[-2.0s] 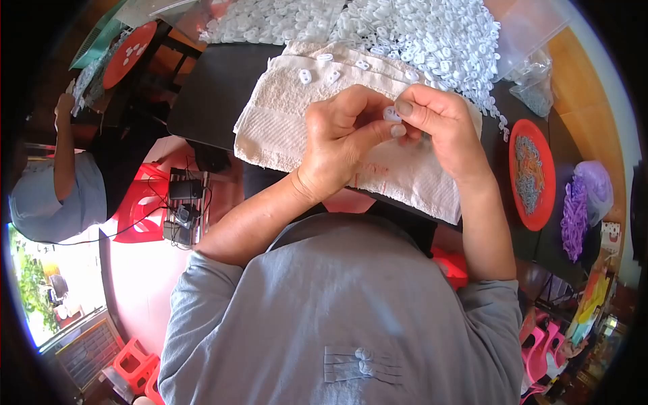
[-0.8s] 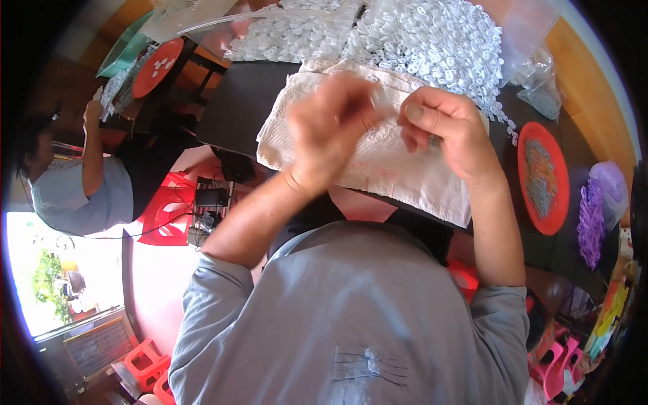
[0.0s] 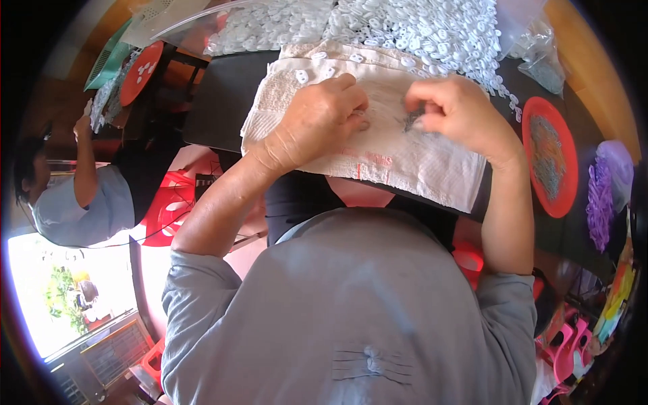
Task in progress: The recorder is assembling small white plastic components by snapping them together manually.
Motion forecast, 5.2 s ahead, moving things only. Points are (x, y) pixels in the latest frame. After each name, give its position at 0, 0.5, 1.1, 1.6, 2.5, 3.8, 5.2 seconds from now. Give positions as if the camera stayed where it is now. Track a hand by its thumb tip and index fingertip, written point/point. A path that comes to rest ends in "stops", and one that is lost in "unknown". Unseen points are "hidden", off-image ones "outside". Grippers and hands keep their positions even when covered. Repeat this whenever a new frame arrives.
white plastic clip half: hidden hidden hidden hidden (389, 84) (374, 77) (372, 88)
small metal spring: hidden hidden (397, 81) (388, 87) (391, 74) (385, 79) (381, 89)
left hand: (361, 115)/(360, 104) (394, 121)/(402, 114) (386, 73)/(381, 73) (382, 81)/(377, 82) (383, 86)/(385, 79) (370, 79)/(373, 82) (374, 91)/(373, 93)
right hand: (428, 118)/(427, 113) (422, 100)/(419, 95) (406, 84)/(399, 71) (397, 93)/(394, 87) (399, 77)/(396, 78) (394, 85)/(391, 81) (400, 94)/(388, 86)

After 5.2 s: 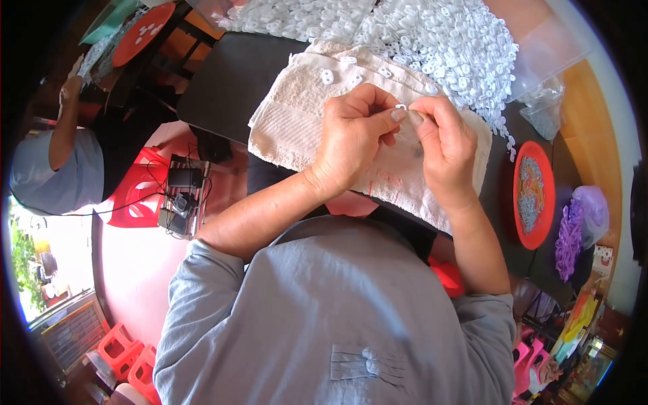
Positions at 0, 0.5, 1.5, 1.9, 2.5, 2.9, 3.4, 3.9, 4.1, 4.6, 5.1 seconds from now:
white plastic clip half: (400, 107) (401, 111) (396, 106) (396, 110) (377, 111) (359, 102) (370, 114) (369, 113) (366, 114) (360, 103) (361, 106)
white plastic clip half: (327, 76) (327, 76) (327, 76) (327, 76) (327, 76) (327, 76) (327, 76) (327, 76) (327, 76) (327, 76) (373, 128)
white plastic clip half: (348, 60) (348, 60) (348, 60) (348, 60) (352, 59) (365, 93) (383, 146) stops
left hand: (400, 111)/(399, 112) (402, 114)/(397, 116) (396, 108)/(392, 112) (399, 112)/(395, 114) (376, 117)/(373, 116) (361, 107)/(358, 109) (371, 121)/(367, 120) (368, 120)/(364, 119) (366, 121)/(364, 120) (360, 107)/(358, 107) (362, 110)/(358, 109)
right hand: (423, 120)/(416, 110) (424, 120)/(418, 110) (414, 111)/(413, 105) (407, 117)/(406, 117) (363, 57)/(363, 55) (391, 89)/(391, 89) (358, 71)/(347, 67) (372, 59)/(357, 58) (375, 63)/(364, 62) (422, 89)/(413, 82) (388, 127)/(387, 124)

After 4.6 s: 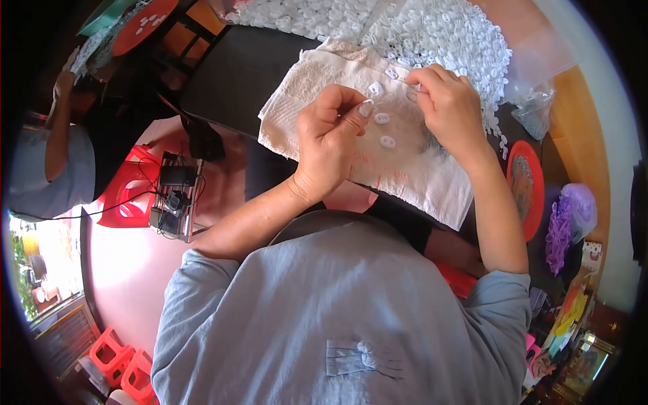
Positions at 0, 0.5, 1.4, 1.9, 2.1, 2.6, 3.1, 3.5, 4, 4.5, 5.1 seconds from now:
white plastic clip half: (368, 102) (368, 105) (431, 85) (428, 90) (434, 95) (437, 105) (437, 120) (436, 123) (435, 120) (432, 97) (426, 93)
white plastic clip half: (382, 118) (380, 126) (455, 89) (445, 89) (451, 92) (455, 104) (455, 118) (453, 121) (451, 122) (449, 96) (448, 93)
left hand: (368, 106)/(365, 106) (369, 109)/(365, 108) (428, 84)/(425, 88) (425, 89)/(422, 90) (433, 99)/(429, 94) (441, 117)/(442, 100) (444, 138)/(441, 113) (447, 141)/(439, 118) (446, 141)/(439, 112) (429, 101)/(425, 101) (425, 97)/(420, 99)
right hand: (424, 92)/(416, 84) (391, 127)/(390, 123) (456, 89)/(445, 88) (441, 92)/(432, 93) (450, 93)/(441, 95) (451, 102)/(438, 111) (450, 114)/(437, 120) (444, 120)/(433, 121) (448, 118)/(432, 120) (442, 98)/(437, 105) (448, 95)/(439, 99)

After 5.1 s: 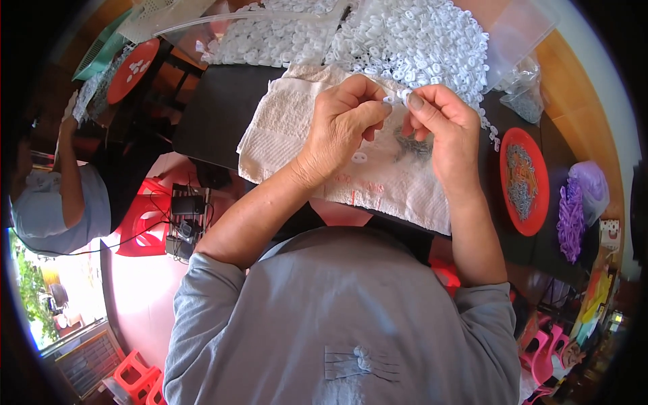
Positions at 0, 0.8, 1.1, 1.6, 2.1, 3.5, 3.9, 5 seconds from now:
white plastic clip half: (404, 95) (404, 100) (409, 98) (403, 100) (405, 98) (400, 104) (405, 100) (402, 109)
left hand: (387, 104)/(385, 106) (389, 108)/(385, 111) (389, 108)/(385, 111) (394, 108)/(391, 110) (391, 106)/(386, 111) (395, 111)/(391, 112) (396, 107)/(393, 109) (394, 113)/(391, 119)

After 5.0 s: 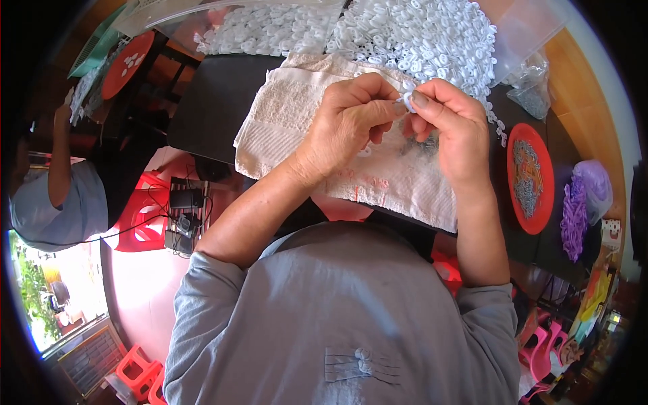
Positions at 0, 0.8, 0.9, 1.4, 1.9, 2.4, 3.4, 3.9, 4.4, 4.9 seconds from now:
white plastic clip half: (402, 101) (403, 97) (399, 96) (401, 95) hidden hidden (406, 103) (404, 115) hidden hidden
left hand: (400, 104)/(397, 110) (401, 99)/(400, 106) (400, 99)/(398, 106) (400, 99)/(397, 104) (362, 70)/(364, 77) (361, 71)/(364, 78) (408, 116)/(411, 92) (407, 132)/(406, 107) outside (419, 141)/(429, 123)

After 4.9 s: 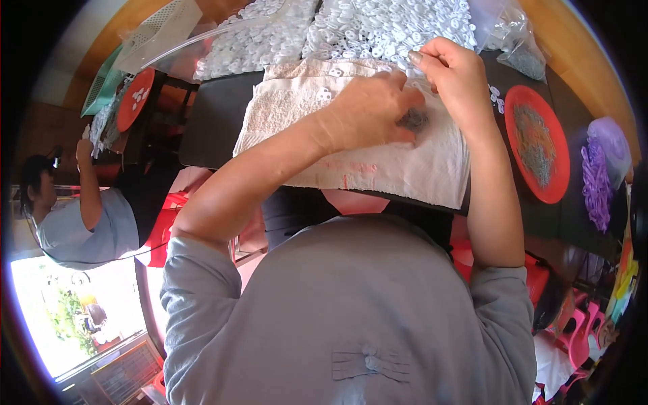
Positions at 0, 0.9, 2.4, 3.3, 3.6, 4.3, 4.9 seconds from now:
small metal spring: hidden (386, 82) (383, 80) (369, 86) (382, 73) (381, 72) (365, 82)
left hand: (406, 122)/(412, 102) (362, 81)/(365, 80) (359, 100)/(358, 99) (364, 81)/(366, 94) (326, 67)/(324, 70) (350, 65)/(352, 70) (367, 91)/(367, 84)
right hand: (414, 56)/(421, 63) (394, 88)/(392, 81) (395, 85)/(391, 80) (379, 91)/(372, 84) (390, 75)/(387, 71) (391, 74)/(389, 73) (373, 81)/(370, 78)

